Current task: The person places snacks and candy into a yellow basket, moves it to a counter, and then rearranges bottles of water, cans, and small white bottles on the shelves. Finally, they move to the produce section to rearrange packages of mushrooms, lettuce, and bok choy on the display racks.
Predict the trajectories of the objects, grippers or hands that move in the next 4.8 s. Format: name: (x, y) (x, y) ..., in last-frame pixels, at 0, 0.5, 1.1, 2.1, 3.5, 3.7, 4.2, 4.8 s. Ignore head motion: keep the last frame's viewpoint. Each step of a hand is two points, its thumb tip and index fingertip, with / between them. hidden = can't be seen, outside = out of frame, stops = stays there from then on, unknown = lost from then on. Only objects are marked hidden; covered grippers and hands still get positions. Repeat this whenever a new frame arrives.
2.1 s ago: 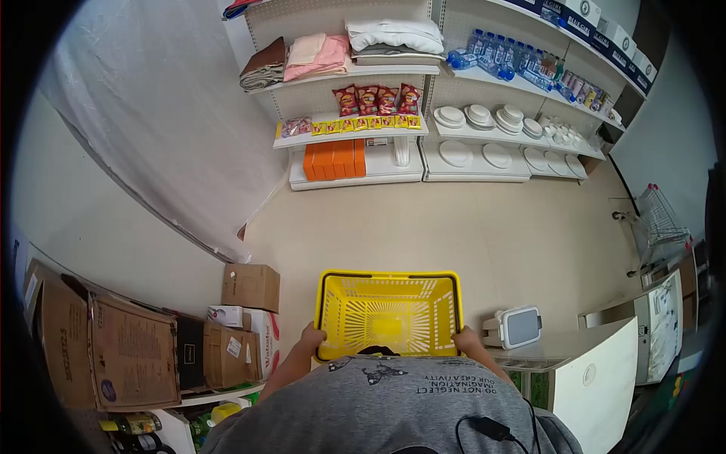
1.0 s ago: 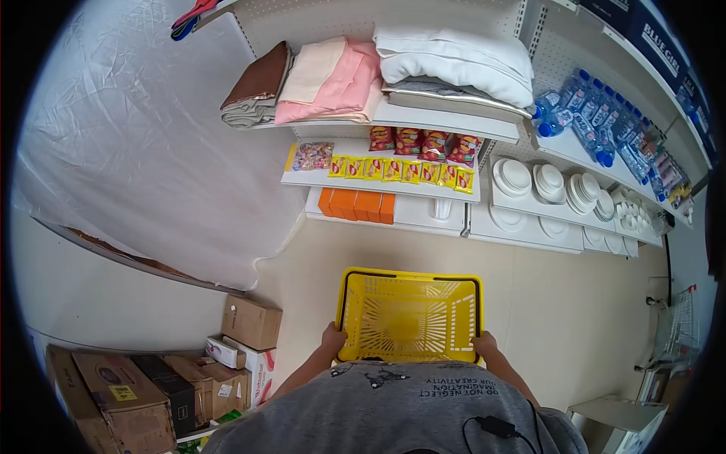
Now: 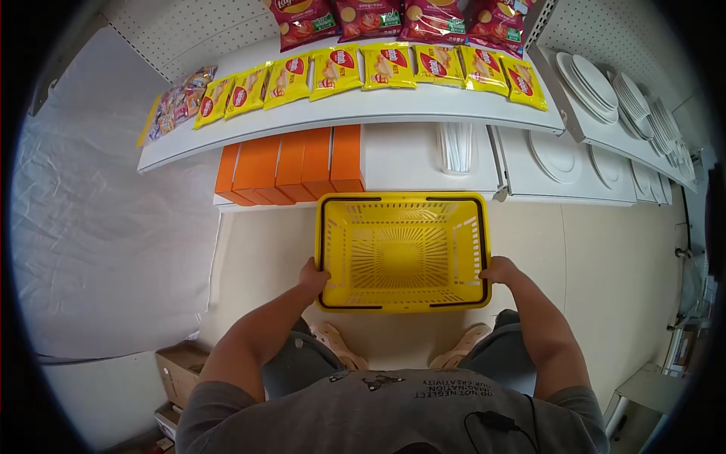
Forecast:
yellow snack packet: (213, 102) (213, 102) (218, 93) (272, 43) hidden hidden hidden hidden
yellow snack packet: (246, 92) (246, 92) (246, 92) (267, 50) hidden hidden hidden hidden
yellow snack packet: (336, 70) (336, 70) (336, 70) (336, 70) (336, 70) (336, 68) (380, 205) hidden
yellow snack packet: (387, 66) (387, 66) (387, 66) (387, 66) (387, 66) (386, 68) (410, 255) hidden
yellow snack packet: (484, 70) (484, 70) (484, 70) (431, 49) hidden hidden hidden hidden
yellow snack packet: (523, 83) (523, 83) (506, 45) (432, 38) hidden hidden hidden hidden
left hand: (326, 274)/(321, 267) (231, 166)/(224, 169) (223, 100)/(206, 98) (285, 68)/(244, 45) (390, 220)/(375, 204) (340, 73)/(313, 46) (378, 240)/(373, 211) (206, 77)/(177, 59)
right hand: (477, 277)/(485, 276) (531, 101)/(549, 98) (498, 49)/(515, 43) (415, 67)/(449, 37) (402, 229)/(416, 203) (381, 91)/(403, 54) (410, 248)/(404, 232) (424, 249)/(425, 240)

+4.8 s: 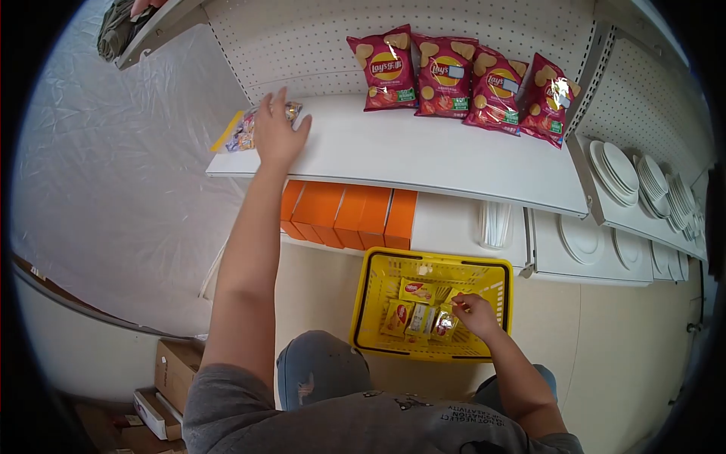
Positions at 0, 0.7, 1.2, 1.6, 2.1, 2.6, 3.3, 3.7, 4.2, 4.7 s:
clear bag of assorted candy: (252, 128) (291, 153) (439, 326) (436, 308) (435, 290) stops
red Lay's chip bag: (385, 69) (385, 69) (385, 69) (385, 69) (385, 69) (379, 72) (410, 304) stops
red Lay's chip bag: (445, 76) (445, 76) (445, 76) (445, 76) (445, 76) (445, 76) (445, 76) (445, 76) (442, 81) (417, 242)
red Lay's chip bag: (497, 90) (497, 90) (497, 90) (497, 90) (497, 90) (497, 90) (497, 90) (497, 90) (502, 101) (499, 251)
red Lay's chip bag: (549, 100) (549, 100) (549, 100) (549, 100) (549, 100) (551, 107) (461, 317) (463, 326) stops
left hand: (306, 118)/(284, 92) (304, 162)/(277, 146) (435, 327)/(441, 311) (445, 296)/(450, 287) (383, 109)/(344, 93) (384, 104)/(369, 103) (389, 317)/(393, 300) (442, 111)/(409, 88) (446, 106)/(421, 100) (417, 288)/(410, 262)
right hand: (454, 309)/(456, 302) (442, 300)/(445, 295) (476, 294)/(477, 294) (485, 291)/(489, 282) (538, 133)/(575, 133) (539, 128)/(563, 135) (474, 324)/(486, 297) (519, 133)/(542, 122) (515, 135)/(518, 134) (514, 289)/(508, 289)

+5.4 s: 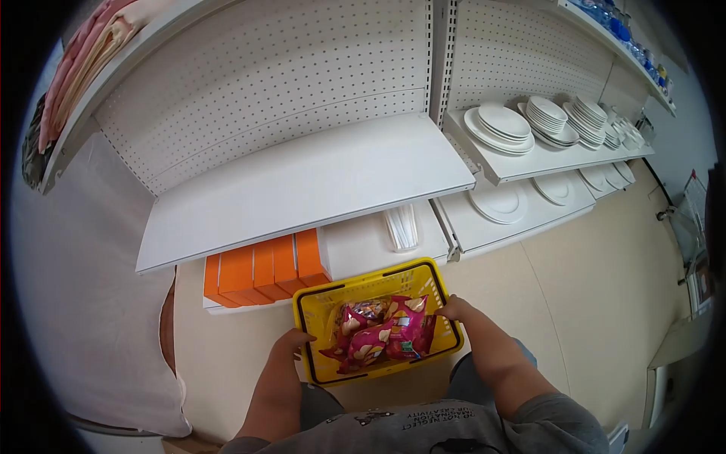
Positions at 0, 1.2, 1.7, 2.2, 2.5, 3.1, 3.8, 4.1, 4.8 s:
yellow shopping basket: (377, 321) outside hidden hidden hidden hidden hidden hidden hidden
left hand: (316, 337)/(304, 335) (305, 453)/(288, 433) outside unknown
right hand: (433, 314)/(450, 305) outside/(592, 453) unknown

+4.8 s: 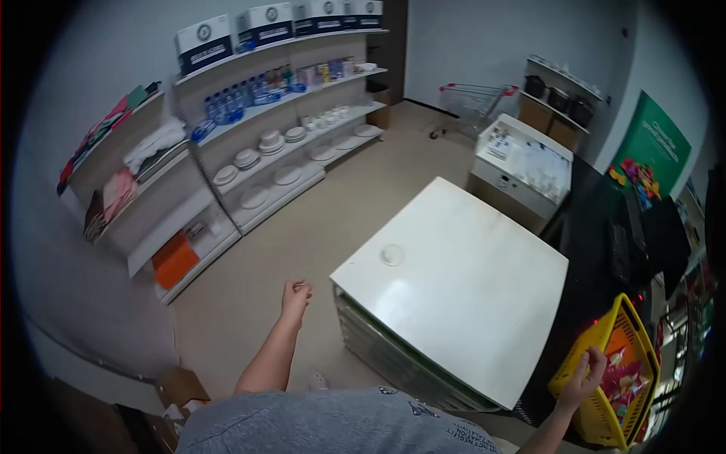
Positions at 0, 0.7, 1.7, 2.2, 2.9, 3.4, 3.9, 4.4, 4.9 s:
blue water bottle: (201, 130) (201, 130) (201, 130) (201, 130) (201, 130) (201, 130) (201, 129) (205, 115) (203, 117)
blue water bottle: (204, 131) (204, 131) (204, 131) (205, 130) (212, 107) stops
blue water bottle: (225, 119) (225, 119) (225, 119) (225, 119) (225, 105) stops
left hand: (313, 284)/(304, 280) (168, 331)/(165, 333) (189, 190)/(187, 195) (198, 134)/(193, 139) (209, 100)/(206, 99) (212, 95)/(206, 93) (200, 134)/(193, 129) (208, 104)/(201, 107) (204, 107)/(199, 109)
right hand: (588, 356)/(589, 351) (256, 202)/(257, 197) (263, 123)/(265, 122) (227, 118)/(232, 110) (223, 97)/(223, 93) (224, 95)/(221, 88) (239, 113)/(232, 112) (230, 92)/(231, 91) (229, 91)/(232, 90)

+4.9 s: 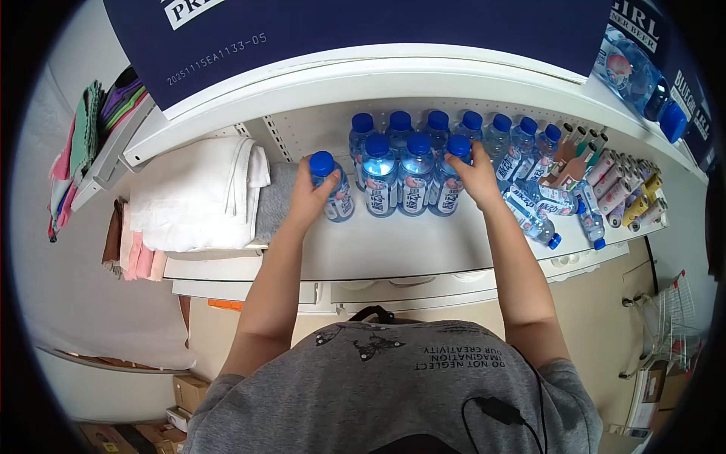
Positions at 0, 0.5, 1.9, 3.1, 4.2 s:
blue water bottle: (331, 186) (328, 200) (458, 194) (448, 166) (417, 174)
blue water bottle: (450, 176) (436, 175) (418, 174) stops
blue water bottle: (529, 215) (529, 215) (511, 203) (473, 177) (421, 170)
left hand: (336, 172)/(321, 160) (325, 184)/(319, 172) (510, 200)/(489, 167) (494, 188)/(501, 144) (572, 225)/(576, 201)
right hand: (448, 155)/(461, 143) (427, 157)/(452, 142) (553, 217)/(559, 213) (524, 204)/(536, 158) (600, 241)/(607, 228)

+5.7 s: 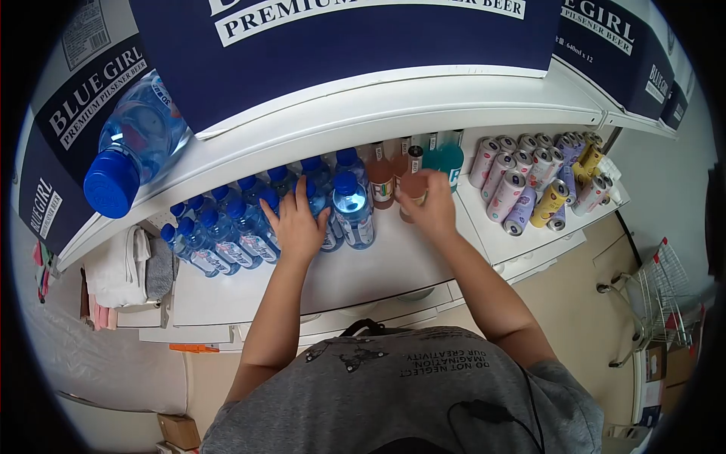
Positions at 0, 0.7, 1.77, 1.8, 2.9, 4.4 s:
blue water bottle: (322, 212) (323, 211) (382, 216) (382, 216) hidden hidden
yellow drink can: hidden hidden (627, 202) (627, 202) (613, 180) (603, 159)
left hand: (326, 211)/(300, 177) (326, 212)/(299, 178) (490, 290)/(489, 264) (498, 288)/(501, 262) (601, 172)/(603, 150) (610, 176)/(608, 165)
right hand: (394, 201)/(416, 168) (399, 200)/(421, 173) (574, 300)/(581, 288) (578, 300)/(585, 288) (607, 196)/(615, 188) (599, 194)/(597, 187)

